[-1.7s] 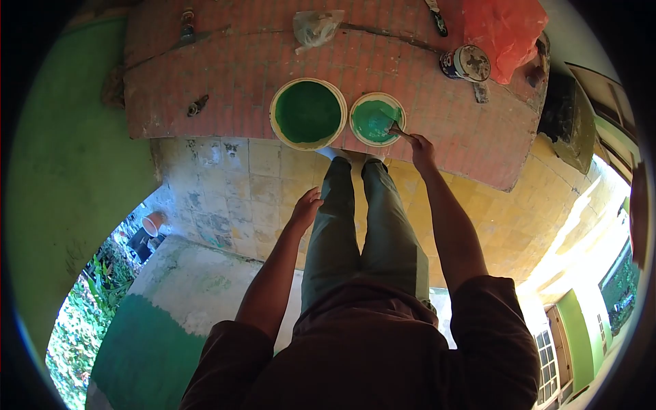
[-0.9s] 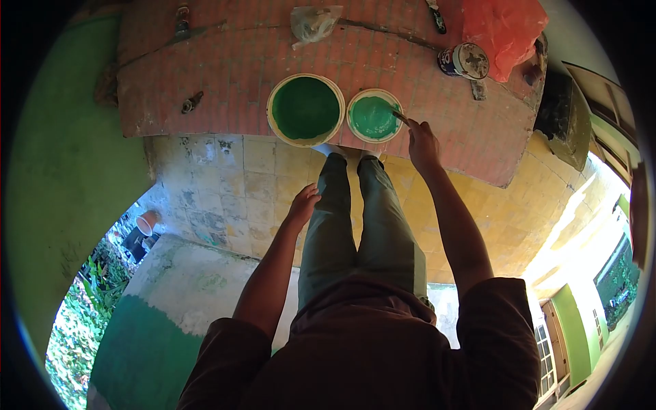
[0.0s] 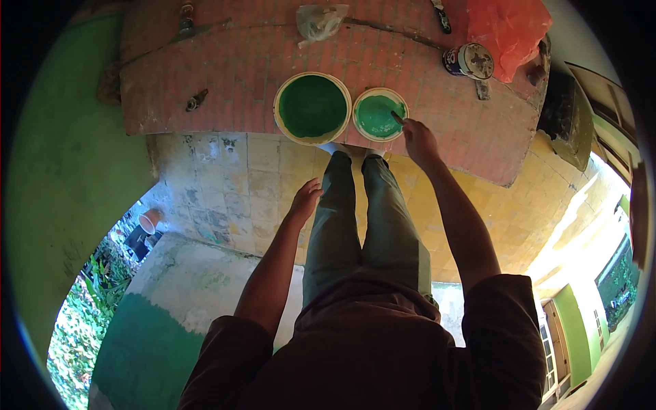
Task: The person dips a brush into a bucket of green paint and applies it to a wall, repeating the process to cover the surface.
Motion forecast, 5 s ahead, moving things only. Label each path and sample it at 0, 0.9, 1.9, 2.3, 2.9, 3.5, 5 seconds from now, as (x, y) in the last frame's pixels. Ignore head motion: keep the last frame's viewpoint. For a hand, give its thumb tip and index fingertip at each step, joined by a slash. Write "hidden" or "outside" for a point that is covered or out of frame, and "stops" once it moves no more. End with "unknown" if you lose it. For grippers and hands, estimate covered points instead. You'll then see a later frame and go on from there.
wooden-handled paintbrush with green bristles: (397, 118) (399, 115) (403, 124) (396, 135) (399, 137) (408, 156) (477, 390)
left hand: (320, 190)/(319, 178) (322, 190)/(319, 180) (324, 191)/(322, 180) (323, 193)/(321, 183) (327, 192)/(324, 183) (328, 209)/(325, 196) (442, 208)/(441, 198)
right hand: (405, 128)/(402, 116) (414, 118)/(413, 120) (414, 132)/(413, 130) (415, 145)/(412, 148) (412, 147)/(411, 142) (428, 173)/(423, 169) (457, 393)/(464, 388)

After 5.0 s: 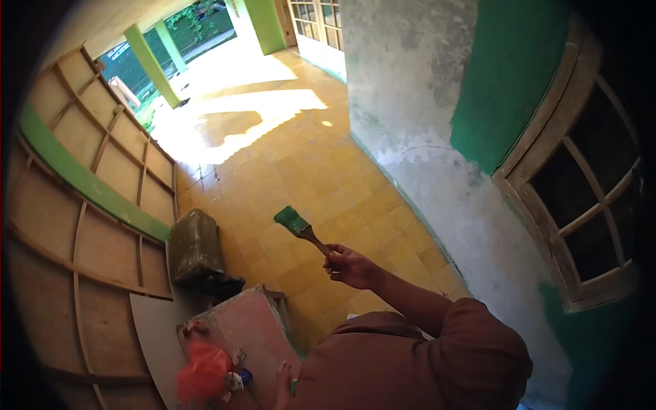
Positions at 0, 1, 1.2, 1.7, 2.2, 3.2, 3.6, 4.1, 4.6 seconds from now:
wooden-handled paintbrush with green bristles: (305, 233) (416, 133) (422, 133) (433, 131) (437, 132) (444, 99) (437, 141) (445, 94) (434, 143)
left hand: (292, 366)/(291, 364) (290, 162)/(289, 162) (322, 125)/(322, 125) (363, 102)/(365, 105) (400, 65)/(404, 67) (410, 20)/(410, 11) (412, 21)/(411, 12) (415, 23)/(412, 12) unknown
right hand: (335, 254)/(326, 248) (409, 141)/(408, 145) (416, 138)/(413, 142) (428, 132)/(423, 136) (432, 133)/(428, 137) (436, 103)/(433, 105) (433, 140)/(427, 146) (435, 97)/(433, 99) (429, 142)/(424, 146)

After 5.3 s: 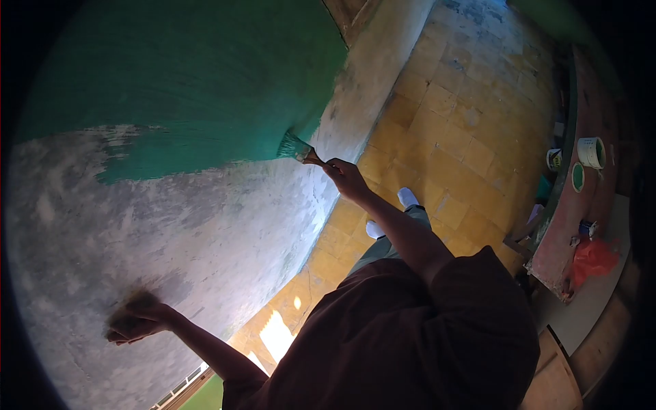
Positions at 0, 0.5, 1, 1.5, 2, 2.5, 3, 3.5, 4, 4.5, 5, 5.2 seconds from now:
wooden-handled paintbrush with green bristles: (309, 156) (297, 155) (54, 209) (120, 197) (83, 229) hidden (169, 178) hidden (80, 217) hidden hidden hidden
left hand: (127, 303)/(112, 324) (124, 307)/(109, 327) (127, 321)/(111, 329) (129, 324)/(112, 330) (129, 326)/(113, 329) stops
right hand: (325, 168)/(327, 171) (312, 162)/(322, 168) (65, 214)/(89, 218) (147, 213)/(164, 215) (78, 222)/(104, 237) unknown

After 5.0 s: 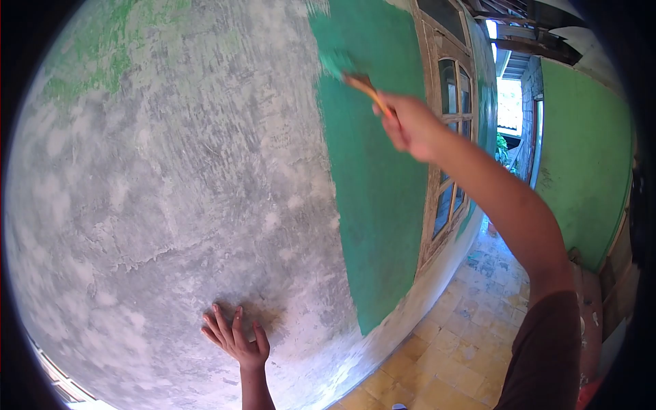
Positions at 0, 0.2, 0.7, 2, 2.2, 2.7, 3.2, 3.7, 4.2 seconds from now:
wooden-handled paintbrush with green bristles: (358, 82) (378, 183) (347, 62) outside outside (327, 63) outside (313, 21) (345, 44)
right hand: (381, 93)/(379, 112) (401, 188)/(407, 207) (378, 51)/(385, 67) (382, 15)/(392, 17) outside (363, 68)/(352, 68) outside (344, 25)/(341, 18) (371, 32)/(367, 29)

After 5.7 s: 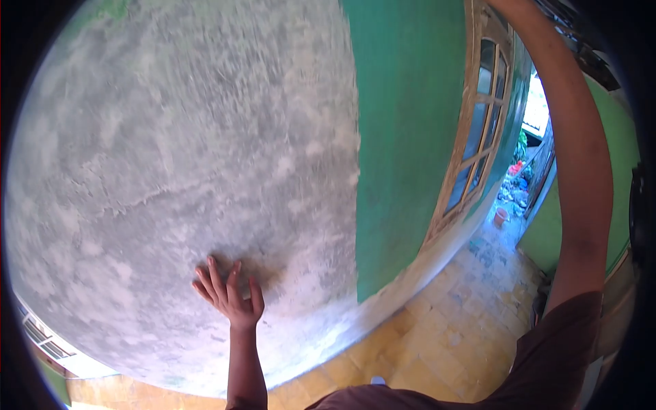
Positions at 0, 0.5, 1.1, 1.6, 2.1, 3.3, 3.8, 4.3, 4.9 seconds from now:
wooden-handled paintbrush with green bristles: hidden (366, 105) (368, 300) (367, 319) (367, 298) (364, 306) (372, 257) (367, 296) (379, 195)
left hand: (249, 278)/(236, 262) (250, 275)/(238, 260) (256, 275)/(242, 261) (264, 275)/(247, 260) (266, 273)/(245, 259) (264, 273)/(244, 259) (263, 273)/(243, 259) (259, 273)/(241, 260) (255, 275)/(240, 263)
right hand: outside (389, 142)/(383, 112) (372, 316)/(377, 302) (367, 324)/(368, 332) (369, 305)/(371, 313) (366, 312)/(367, 320) (380, 275)/(377, 281) (373, 304)/(372, 311) (391, 220)/(386, 226)

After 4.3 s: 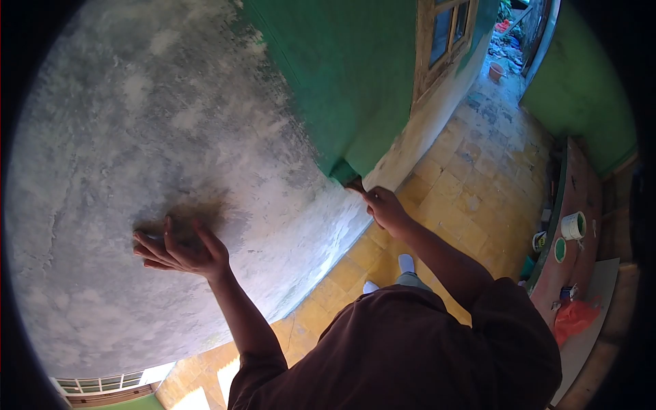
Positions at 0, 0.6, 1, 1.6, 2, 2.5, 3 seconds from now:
wooden-handled paintbrush with green bristles: (354, 183) (280, 47) (348, 182) hidden (324, 127) outside outside
right hand: (363, 193)/(366, 202) (316, 77)/(315, 89) (359, 188)/(363, 196) outside (341, 146)/(350, 156) outside (245, 16)/(268, 36)

